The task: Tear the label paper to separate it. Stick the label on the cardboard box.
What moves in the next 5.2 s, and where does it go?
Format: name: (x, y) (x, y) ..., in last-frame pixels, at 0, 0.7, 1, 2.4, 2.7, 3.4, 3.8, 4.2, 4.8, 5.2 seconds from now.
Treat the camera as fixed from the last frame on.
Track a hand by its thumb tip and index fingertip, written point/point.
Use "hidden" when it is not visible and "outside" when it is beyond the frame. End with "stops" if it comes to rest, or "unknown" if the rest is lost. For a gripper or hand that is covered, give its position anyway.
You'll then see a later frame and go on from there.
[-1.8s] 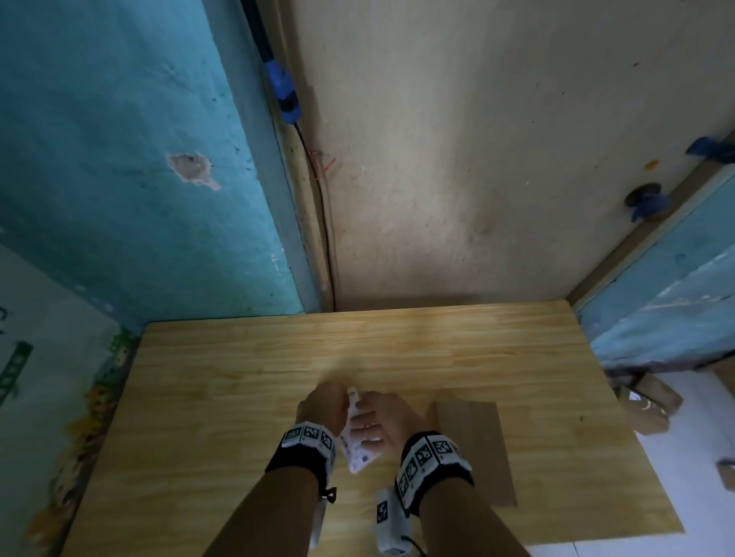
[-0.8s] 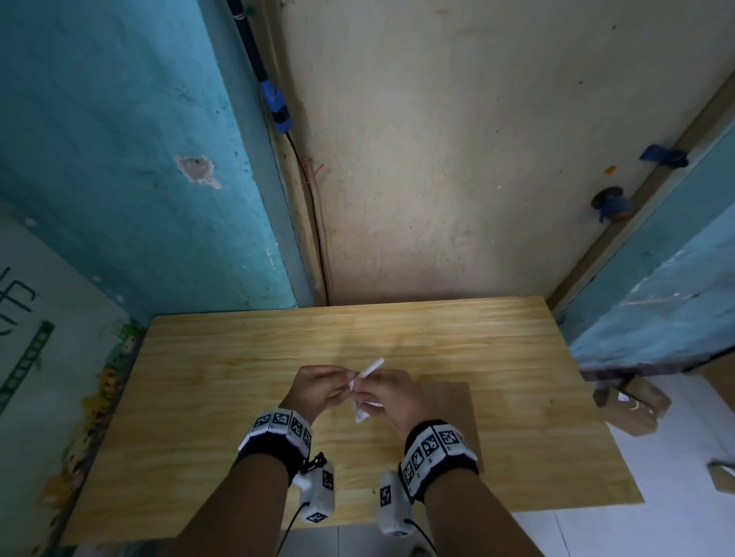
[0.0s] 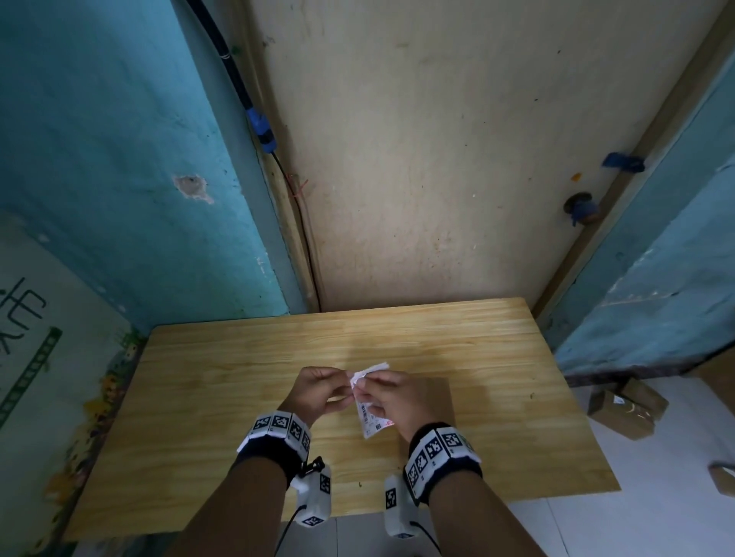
white printed shipping label: (371, 401) (387, 366) (415, 368) (430, 402) (431, 410) (427, 413) (427, 415) stops
blank white backing paper: hidden (336, 365) (346, 380) (357, 380) stops
left hand: (354, 376)/(357, 381) (315, 367)/(327, 364) (319, 368)/(328, 385) (414, 429)/(417, 404) (415, 432)/(423, 406) (415, 439)/(415, 414) (414, 443)/(416, 418) (415, 443)/(414, 416) (420, 442)/(423, 399) (413, 444)/(409, 412)
right hand: (361, 379)/(358, 380) (402, 382)/(398, 378) (428, 387)/(423, 379) (446, 423)/(448, 404) (448, 428)/(448, 426) (441, 436)/(447, 430) (438, 440)/(446, 433) (440, 443)/(447, 438) (436, 444)/(444, 435) (434, 442)/(443, 436)

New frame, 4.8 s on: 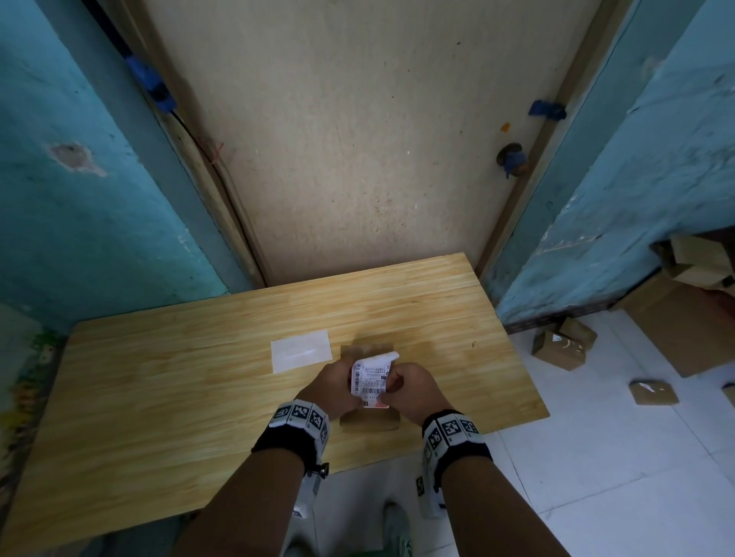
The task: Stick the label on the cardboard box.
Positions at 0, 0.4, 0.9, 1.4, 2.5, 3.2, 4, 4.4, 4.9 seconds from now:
white printed shipping label: (372, 379) (369, 380) (371, 380) (369, 380) (363, 389) (363, 397) (365, 395) (365, 393) (365, 385)
left hand: (366, 402)/(368, 361) (360, 405)/(355, 375) (357, 402)/(345, 395) (358, 404)/(347, 385) (351, 393)/(350, 406) (355, 411)/(352, 410) (353, 414)/(337, 409) (356, 411)/(360, 388) (360, 411)/(356, 352)
right hand: (382, 401)/(388, 392) (380, 400)/(388, 394) (379, 401)/(401, 392) (382, 402)/(389, 398) (376, 402)/(371, 399) (376, 414)/(379, 414) (379, 419)/(393, 414) (374, 416)/(371, 390) (367, 415)/(375, 356)

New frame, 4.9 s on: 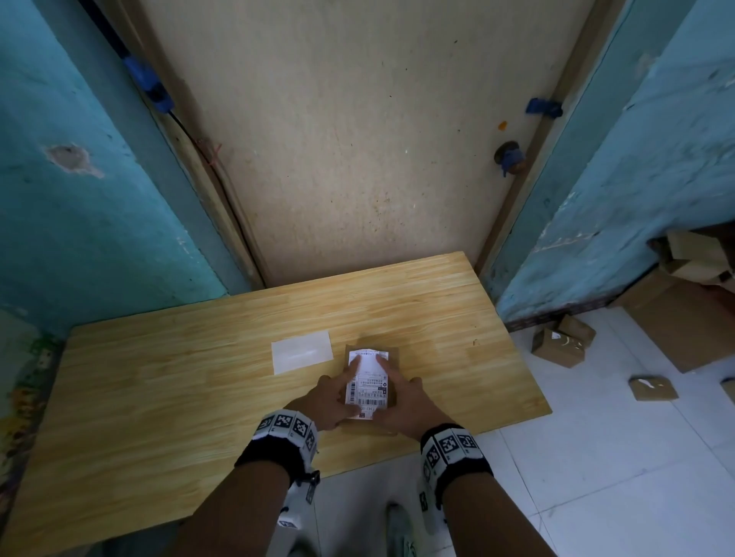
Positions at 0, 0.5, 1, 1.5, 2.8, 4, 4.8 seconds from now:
white printed shipping label: (367, 385) (368, 383) (367, 383) (366, 385) (365, 379) (355, 365) (342, 349)
small brown cardboard box: (372, 389) (372, 389) (372, 389) (372, 389) (372, 389) (360, 368) (344, 349)
left hand: (363, 411)/(358, 352) (364, 408)/(368, 341) (360, 411)/(350, 343) (361, 402)/(360, 380) (369, 413)/(358, 353) (340, 385)/(348, 382) (328, 375)/(332, 355)
right hand: (371, 415)/(377, 355) (370, 414)/(373, 346) (379, 417)/(386, 347) (380, 414)/(380, 388) (371, 407)/(376, 360) (380, 374)/(374, 369) (365, 356)/(352, 352)

